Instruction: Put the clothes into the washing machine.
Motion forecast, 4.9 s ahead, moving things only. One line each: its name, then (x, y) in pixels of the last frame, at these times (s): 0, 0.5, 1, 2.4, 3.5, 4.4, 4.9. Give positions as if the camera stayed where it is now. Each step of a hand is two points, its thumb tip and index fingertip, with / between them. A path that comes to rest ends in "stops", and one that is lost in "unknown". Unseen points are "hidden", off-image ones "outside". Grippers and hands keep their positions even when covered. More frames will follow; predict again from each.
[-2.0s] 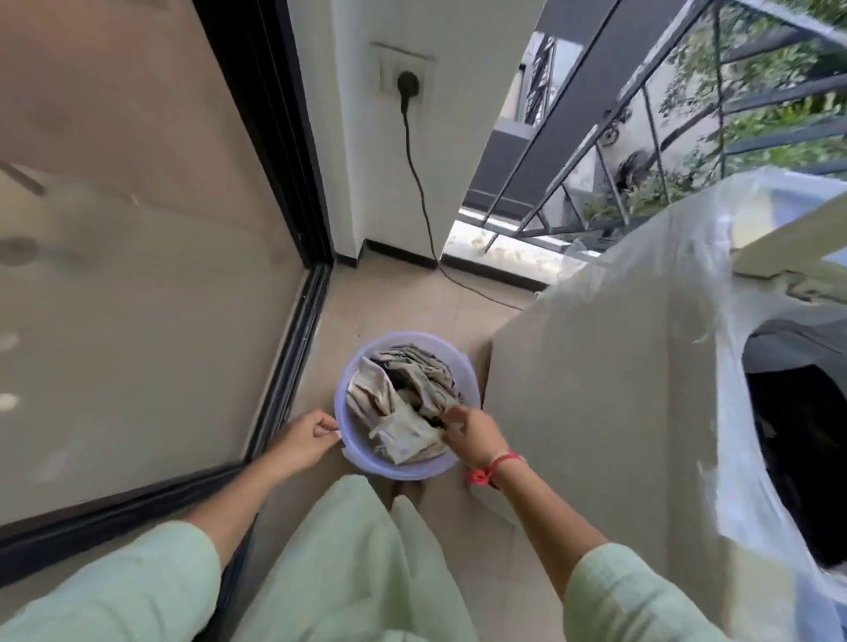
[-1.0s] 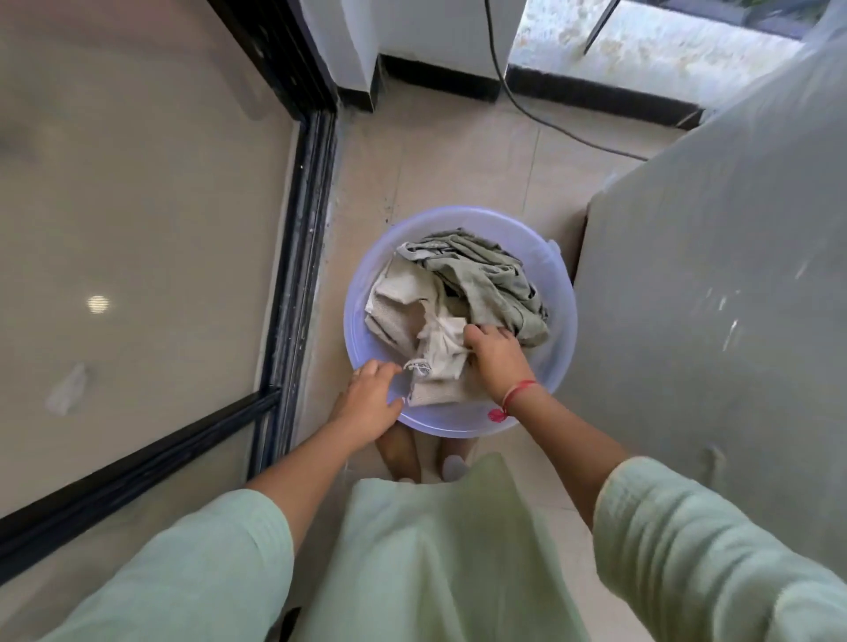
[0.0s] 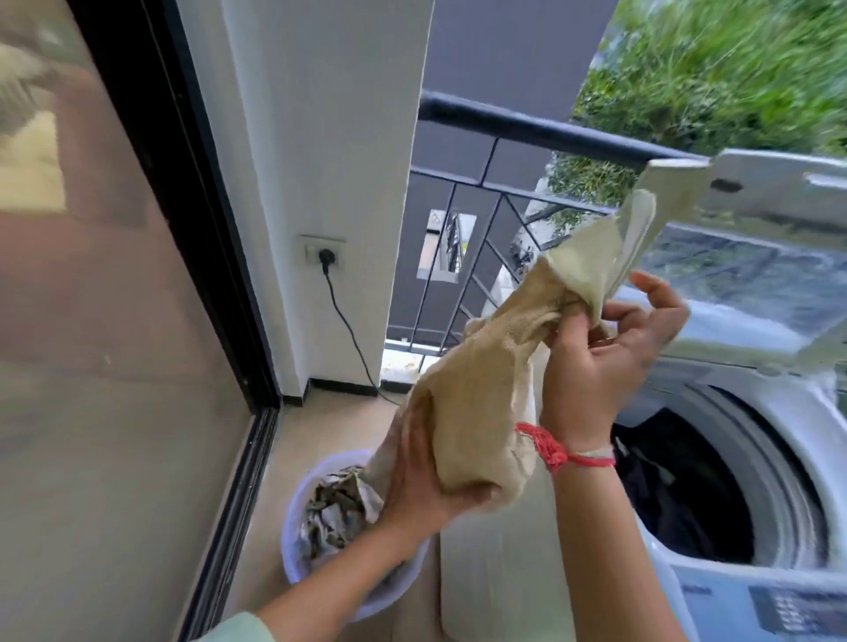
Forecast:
small beige cloth: (487, 387) (752, 375) (835, 374) (610, 489) (634, 475) stops
olive green patterned bedsheet: (339, 514) (339, 514) (339, 514) (339, 514) (339, 514) (357, 511) (360, 510)
left hand: (495, 489)/(428, 398) (631, 344)/(648, 346) (799, 322)/(811, 307) (656, 457)/(633, 447) (266, 534)/(263, 527) (333, 517)/(351, 490) (333, 524)/(341, 515)
right hand: (585, 304)/(632, 286) outside outside (662, 523)/(637, 501) (376, 479)/(385, 449) (364, 506)/(364, 488) (386, 505)/(382, 507)

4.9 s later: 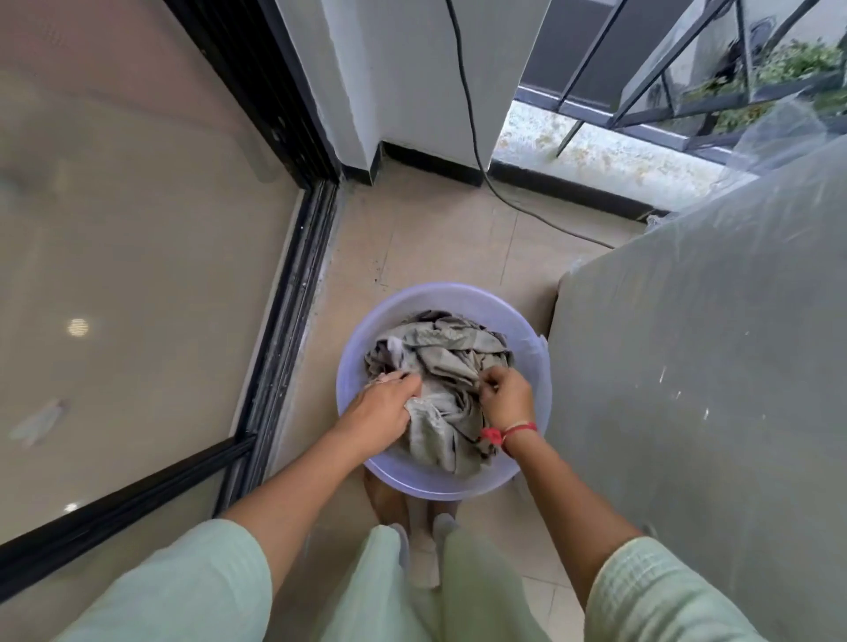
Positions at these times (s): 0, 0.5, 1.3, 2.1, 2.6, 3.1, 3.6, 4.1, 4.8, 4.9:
left hand: (399, 406)/(413, 393) (396, 450)/(412, 427) unknown
right hand: (485, 383)/(477, 384) (503, 376)/(478, 335) unknown

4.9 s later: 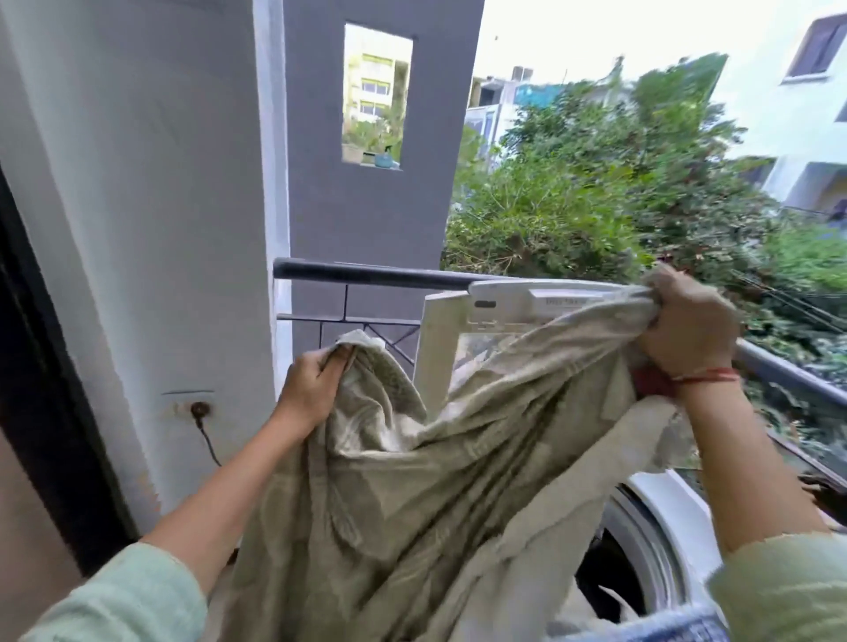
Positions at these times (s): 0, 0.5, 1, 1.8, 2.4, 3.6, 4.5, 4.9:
olive green patterned bedsheet: (443, 490) (435, 573) (387, 635) (559, 500) (441, 617) (544, 507) (455, 577) (501, 525)
left hand: (352, 337)/(337, 382) (370, 468)/(367, 469) outside/(287, 616) (496, 462)/(443, 425) outside/(314, 611) (484, 451)/(472, 442) (348, 638)/(356, 582) (380, 483)/(391, 449)
right hand: (629, 302)/(639, 291) (491, 500)/(483, 456) (374, 521)/(369, 463) (600, 364)/(586, 358) (448, 520)/(443, 481) (585, 399)/(585, 397) (406, 494)/(399, 471) (511, 412)/(526, 419)

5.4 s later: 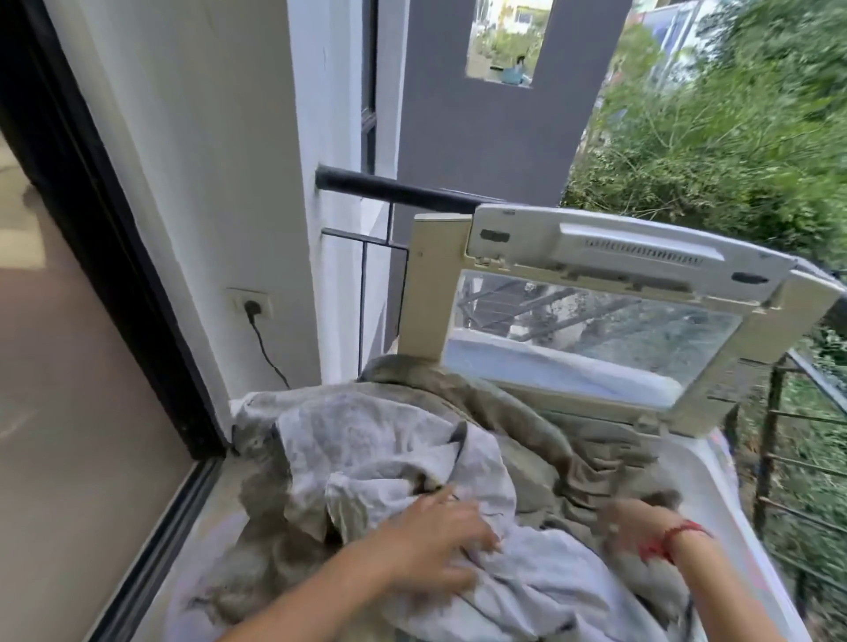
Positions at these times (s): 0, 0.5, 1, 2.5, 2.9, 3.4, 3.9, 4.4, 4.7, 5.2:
olive green patterned bedsheet: (437, 510) (391, 501) (474, 516) (429, 498) (401, 495) (484, 485) (463, 503) (438, 524) (436, 525) (453, 508)
left hand: (481, 565)/(500, 534) (366, 465)/(352, 405) (402, 425)/(396, 387) (438, 542)/(430, 438) (366, 515)/(340, 413) (511, 453)/(498, 405) (536, 526)/(531, 487) (434, 522)/(387, 409) (416, 500)/(405, 424) (529, 506)/(533, 460)
right hand: (584, 499)/(582, 477) (418, 554)/(433, 481) (700, 461)/(704, 423) (570, 542)/(561, 515) (400, 510)/(417, 406) (601, 459)/(580, 404) (573, 582)/(580, 491) (487, 532)/(502, 490) (489, 552)/(506, 497) (574, 571)/(556, 539)

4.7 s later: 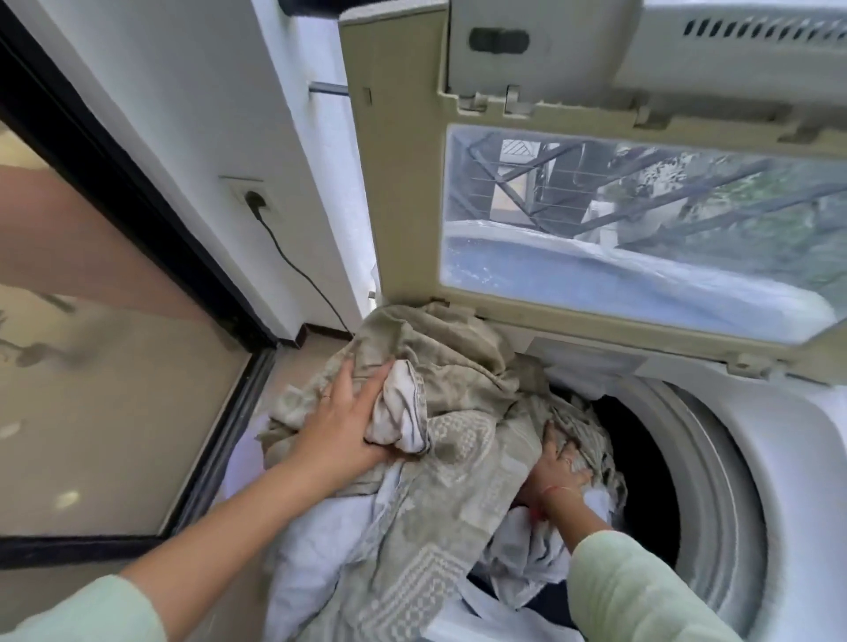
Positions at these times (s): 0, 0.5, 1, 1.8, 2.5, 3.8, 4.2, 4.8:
olive green patterned bedsheet: (437, 463) (447, 460) (419, 431) (438, 456) (540, 492) (540, 492) (546, 491) (545, 483)
left hand: (402, 447)/(391, 357) (537, 481)/(549, 427) (552, 523)/(569, 463) (387, 445)/(371, 409) (473, 500)/(469, 475) (484, 475)/(487, 433) (558, 451)/(536, 386) (536, 497)/(532, 418)
right hand: (505, 486)/(535, 427) (596, 548)/(579, 505) outside/(781, 552) (506, 477)/(514, 453) (599, 564)/(610, 471) (588, 567)/(617, 469) (589, 516)/(622, 461) (585, 465)/(611, 427)

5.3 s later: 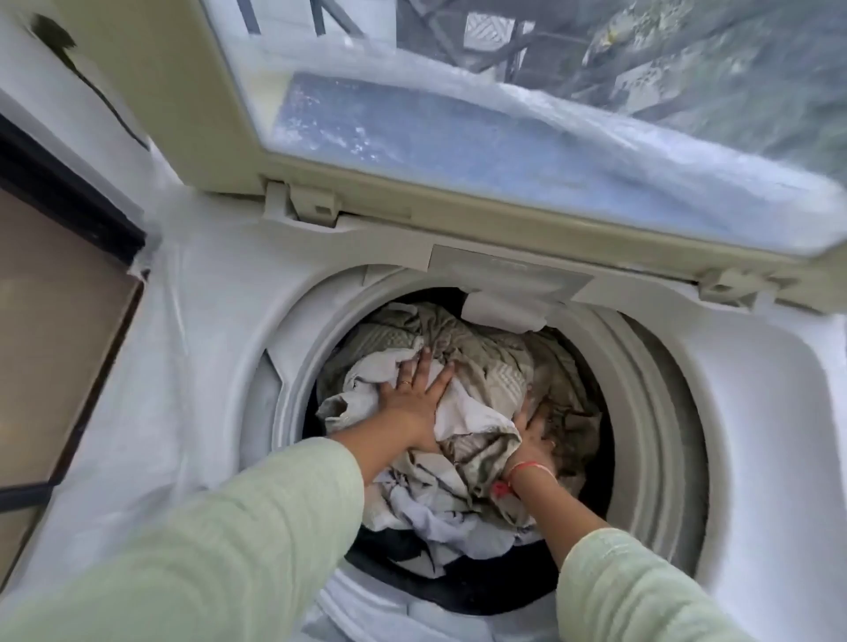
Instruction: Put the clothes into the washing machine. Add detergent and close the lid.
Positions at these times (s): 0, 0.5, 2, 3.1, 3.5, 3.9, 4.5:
olive green patterned bedsheet: (457, 430) (448, 464) (398, 497) stops
left hand: (444, 456)/(448, 361) (450, 417)/(399, 333) (373, 453)/(381, 379) outside outside outside (6, 595)/(30, 498)
right hand: (509, 431)/(540, 385) (459, 419)/(525, 357) (527, 508)/(573, 451) unknown

